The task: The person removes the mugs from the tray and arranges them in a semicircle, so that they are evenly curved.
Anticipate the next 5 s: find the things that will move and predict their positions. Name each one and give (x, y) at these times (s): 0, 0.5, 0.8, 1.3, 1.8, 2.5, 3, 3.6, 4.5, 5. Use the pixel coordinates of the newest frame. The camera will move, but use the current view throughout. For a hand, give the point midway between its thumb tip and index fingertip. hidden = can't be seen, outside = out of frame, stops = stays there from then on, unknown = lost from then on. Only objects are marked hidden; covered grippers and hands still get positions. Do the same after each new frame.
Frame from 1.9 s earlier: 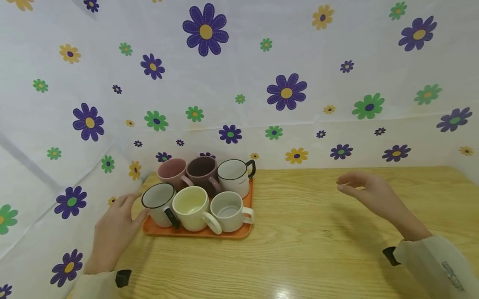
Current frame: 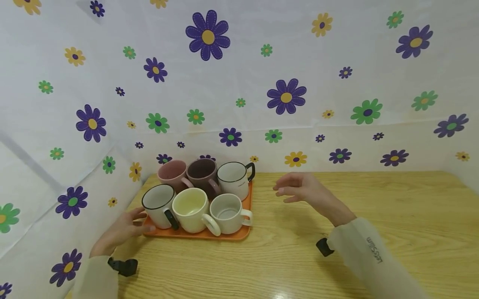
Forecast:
short white ribbed mug: (228, 213) (228, 213) (228, 213) (228, 213) (228, 213) (226, 212) (230, 206) (245, 202) (265, 200) (273, 201)
right hand: (277, 186) (266, 193) (262, 198) (253, 207) (245, 211) (244, 212) (249, 206) (263, 202) (284, 201) (292, 202)

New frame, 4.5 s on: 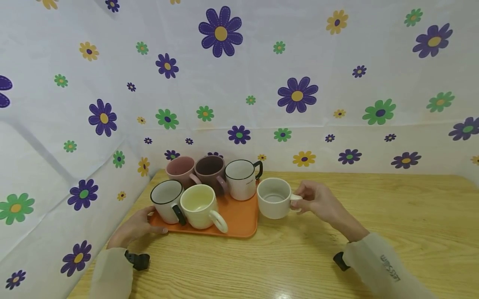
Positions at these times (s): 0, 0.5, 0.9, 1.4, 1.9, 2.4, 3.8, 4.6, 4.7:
short white ribbed mug: (274, 199) (282, 200) (287, 203) (291, 207) (288, 208) (287, 207) (300, 217) stops
right hand: (293, 200) (301, 201) (305, 203) (308, 209) (306, 208) (302, 211) (316, 218) (315, 198) (314, 192)

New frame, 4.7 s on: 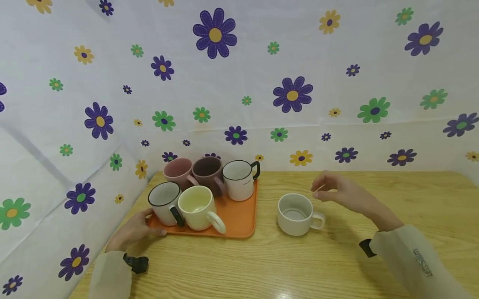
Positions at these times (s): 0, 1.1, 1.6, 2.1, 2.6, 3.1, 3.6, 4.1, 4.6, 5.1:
pale yellow mug: (198, 208) (198, 208) (198, 208) (198, 208) (198, 208) (197, 208) (201, 208) (203, 208) (210, 196) (223, 180)
right hand: (311, 191) (270, 178) (247, 187) (232, 201) (222, 208) (215, 214) (218, 206) (224, 204) (233, 192) (245, 179)

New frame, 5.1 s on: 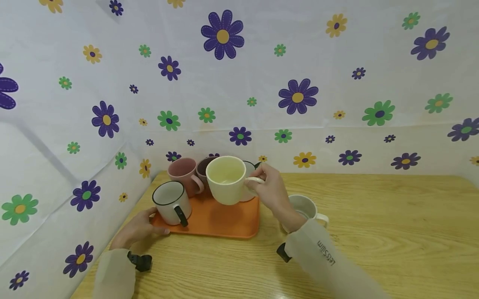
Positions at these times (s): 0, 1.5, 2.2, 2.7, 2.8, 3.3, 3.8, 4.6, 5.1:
pale yellow mug: (227, 180) (271, 160) (288, 163) (297, 166) (298, 167) (305, 171) (310, 177) (313, 188) (316, 189)
right hand: (250, 179) (292, 163) (309, 166) (318, 170) (319, 171) (325, 176) (329, 181) (331, 193) (333, 198)

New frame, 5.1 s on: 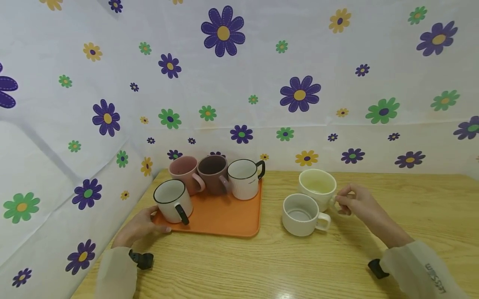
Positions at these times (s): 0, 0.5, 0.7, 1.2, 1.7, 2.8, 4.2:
right hand: (335, 197) (328, 198) (326, 197) (333, 183) (317, 163) (263, 164) (220, 189)

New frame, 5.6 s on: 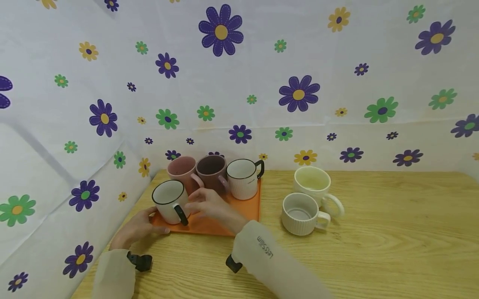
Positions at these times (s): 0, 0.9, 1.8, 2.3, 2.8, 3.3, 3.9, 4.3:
white mug with black rim and handle: (171, 202) (171, 203) (178, 206) (181, 200) (191, 196) (199, 192) (211, 182) (220, 176)
right hand: (190, 201) (180, 207) (195, 201) (199, 196) (209, 191) (217, 187) (229, 178) (237, 172)

